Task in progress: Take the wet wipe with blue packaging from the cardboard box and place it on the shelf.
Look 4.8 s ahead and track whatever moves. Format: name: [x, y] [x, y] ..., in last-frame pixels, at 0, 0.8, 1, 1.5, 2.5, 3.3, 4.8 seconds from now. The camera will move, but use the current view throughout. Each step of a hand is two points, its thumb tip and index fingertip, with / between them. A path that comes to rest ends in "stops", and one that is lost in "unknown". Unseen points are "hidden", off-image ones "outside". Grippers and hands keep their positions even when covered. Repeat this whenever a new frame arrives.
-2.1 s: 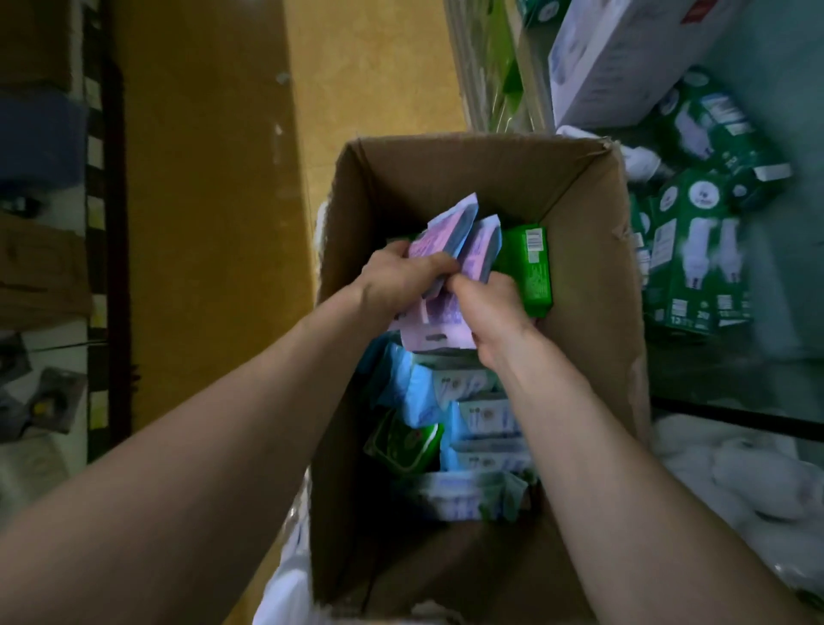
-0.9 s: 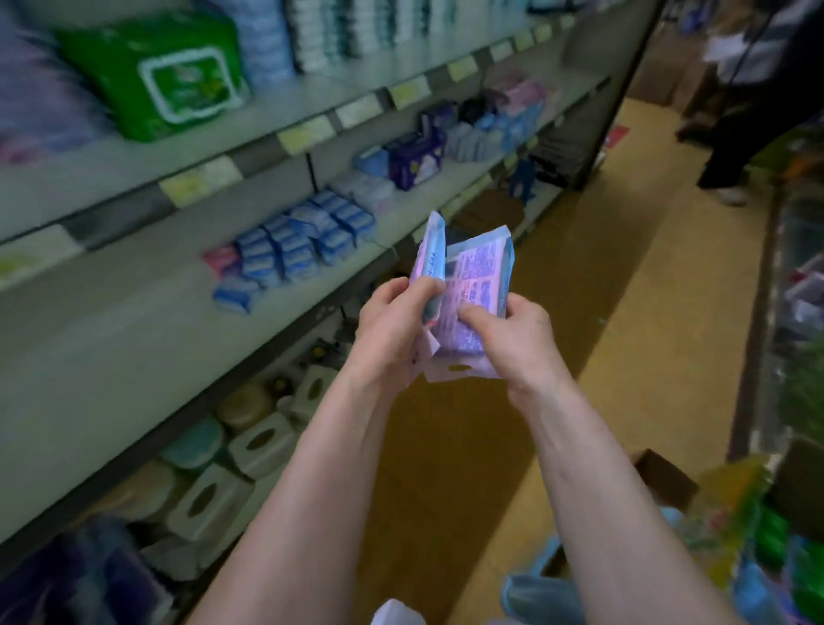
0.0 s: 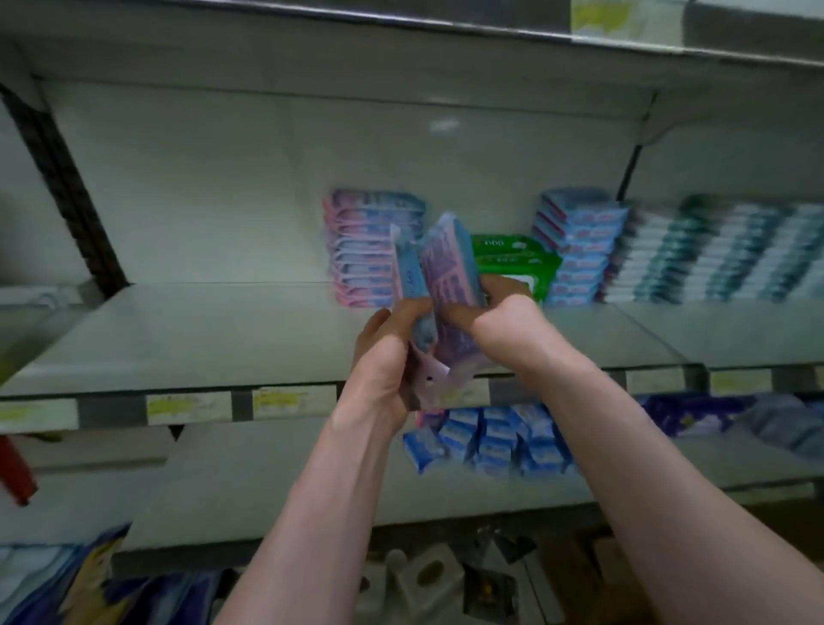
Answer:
pink and blue wet wipe pack: [409, 296] [327, 257] [307, 246] [319, 221] [325, 180] [302, 189] [272, 299]
pink and blue wet wipe pack: [451, 286] [337, 222] [330, 215] [375, 189] [377, 184] [359, 188] [371, 188]
left hand: [430, 307]/[433, 303] [334, 233]/[363, 212] [319, 216]/[340, 196] [322, 192]/[341, 184] [341, 163]/[346, 169] [305, 162]/[314, 165] [254, 303]/[244, 308]
right hand: [437, 305]/[444, 290] [345, 237]/[346, 211] [344, 210]/[344, 210] [364, 162]/[370, 180] [394, 181]/[418, 214] [370, 187]/[371, 195] [283, 297]/[285, 300]

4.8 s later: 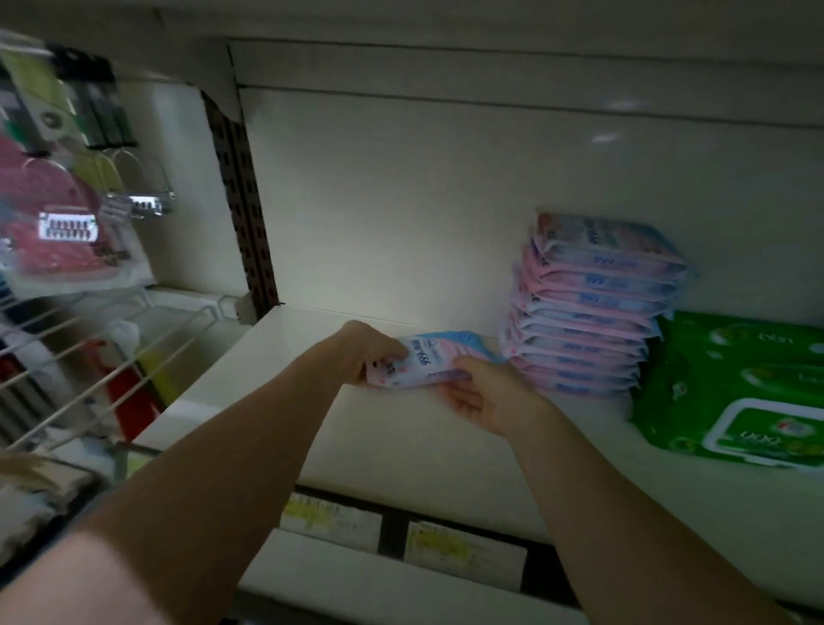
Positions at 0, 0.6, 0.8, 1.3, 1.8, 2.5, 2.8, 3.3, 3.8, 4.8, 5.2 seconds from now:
pink and blue wet wipe pack: [431, 360] [461, 346] [458, 345] [453, 344] [454, 352] [454, 352] hidden hidden hidden hidden hidden
left hand: [410, 363]/[396, 362] [437, 354]/[439, 325] [429, 345]/[434, 325] [427, 349]/[424, 328] [502, 473]/[510, 456] outside outside unknown
right hand: [447, 362]/[447, 364] [471, 353]/[462, 355] [465, 358]/[466, 341] [457, 364]/[463, 339] [533, 489]/[521, 485] outside outside unknown

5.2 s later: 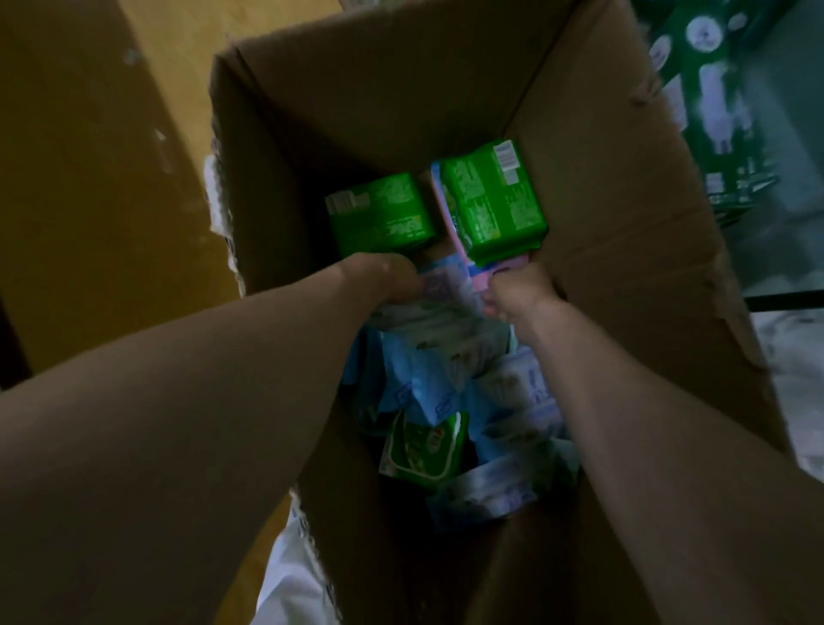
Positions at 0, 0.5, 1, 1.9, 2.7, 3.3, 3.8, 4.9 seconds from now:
pink and blue wet wipe pack: [435, 283] [439, 286] [428, 274] [402, 252] [412, 348] hidden hidden hidden
pink and blue wet wipe pack: [487, 264] [487, 262] [537, 251] [552, 241] [555, 384] hidden hidden hidden
left hand: [422, 275]/[407, 281] [450, 293]/[409, 284] [458, 259]/[430, 280] [399, 197]/[382, 216] [555, 284]/[569, 372] unknown
right hand: [486, 278]/[481, 266] [485, 264]/[493, 260] [528, 263]/[526, 245] [622, 165]/[615, 222] [721, 112]/[748, 231] unknown

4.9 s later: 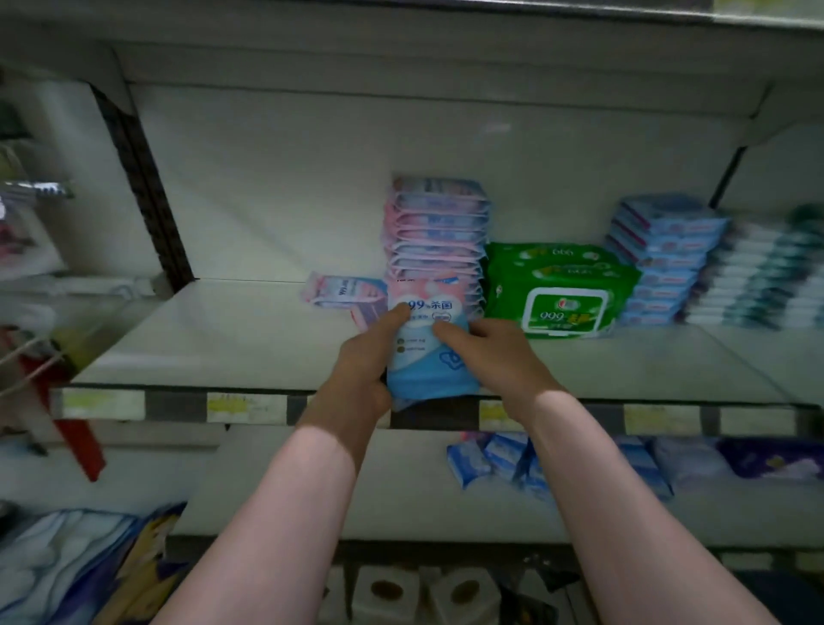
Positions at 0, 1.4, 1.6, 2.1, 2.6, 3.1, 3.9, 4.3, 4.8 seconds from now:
pink and blue wet wipe pack: [371, 322] [289, 303] [293, 303] [282, 307] [262, 306] [261, 286] [303, 255] [320, 264] [326, 264]
pink and blue wet wipe pack: [430, 341] [330, 284] [332, 273] [324, 272] [310, 283] [315, 279] [323, 289] stops
left hand: [419, 310]/[427, 330] [280, 282]/[295, 282] [294, 278]/[300, 283] [280, 285]/[286, 289] [257, 283]/[262, 285] [252, 257]/[261, 265] [271, 254]/[275, 259] [289, 269]/[287, 269] [306, 269]/[304, 275]
right hand: [430, 323]/[434, 338] [324, 290]/[329, 279] [340, 267]/[346, 260] [333, 264]/[315, 246] [308, 306]/[316, 274] [311, 282]/[309, 264] [314, 252]/[314, 248] [341, 262]/[353, 261] [362, 283]/[356, 260]

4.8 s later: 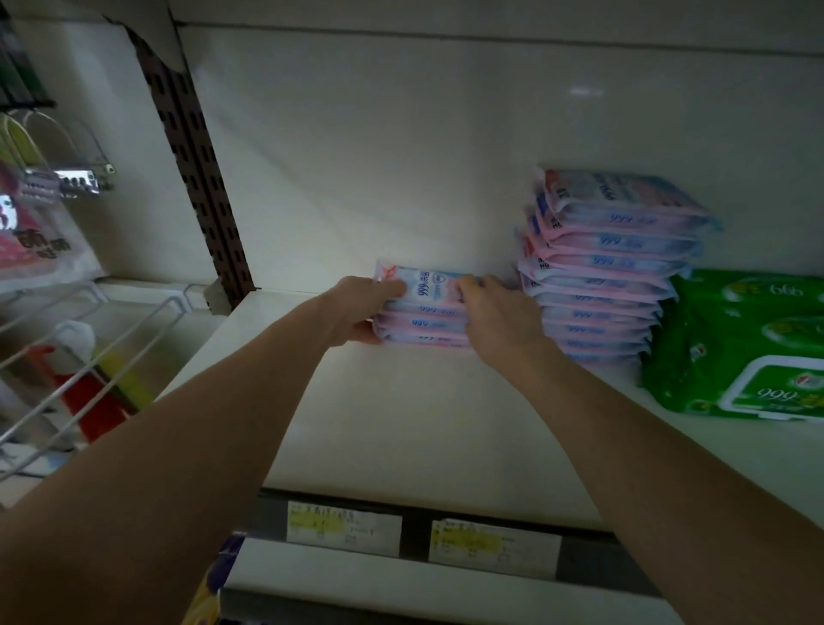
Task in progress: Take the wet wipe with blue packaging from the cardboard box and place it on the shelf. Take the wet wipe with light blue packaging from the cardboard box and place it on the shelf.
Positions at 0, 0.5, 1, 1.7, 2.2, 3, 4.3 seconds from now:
left hand: [404, 293]/[397, 299] [367, 320]/[373, 298] [397, 288]/[388, 295] [407, 303]/[416, 278] [434, 379]/[425, 351] outside unknown
right hand: [479, 317]/[469, 283] [480, 308]/[470, 278] [449, 297]/[448, 291] [455, 302]/[444, 295] [502, 373]/[481, 348] outside unknown

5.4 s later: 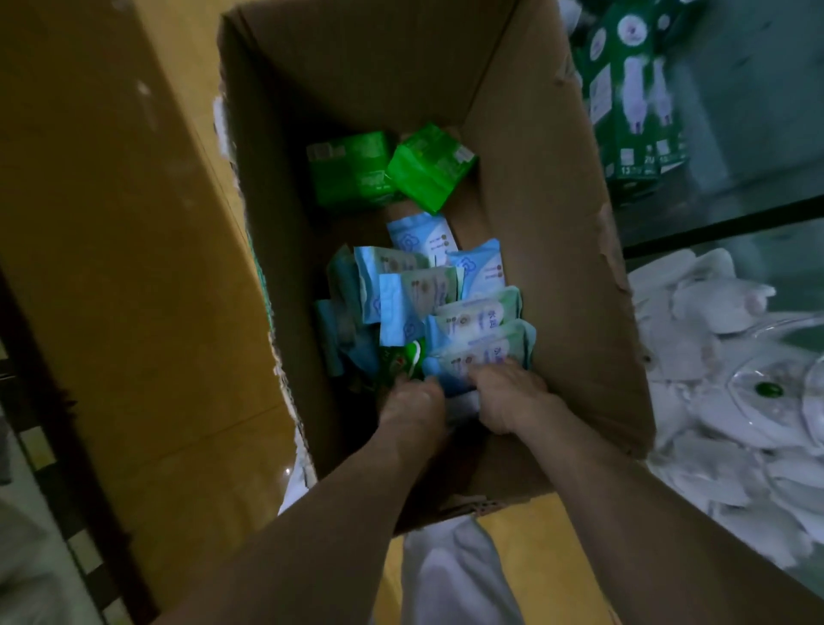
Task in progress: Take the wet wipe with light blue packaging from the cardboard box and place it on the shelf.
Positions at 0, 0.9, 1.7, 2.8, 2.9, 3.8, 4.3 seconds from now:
light blue and green wet wipe pack: [457, 407] [413, 381] [381, 386] hidden hidden hidden hidden
light blue and green wet wipe pack: [479, 356] [489, 340] [494, 358] hidden hidden hidden hidden
left hand: [445, 417]/[429, 388] [399, 383]/[382, 384] [405, 413]/[402, 420] unknown
right hand: [476, 405]/[462, 371] [506, 326]/[507, 310] [503, 353]/[506, 360] unknown

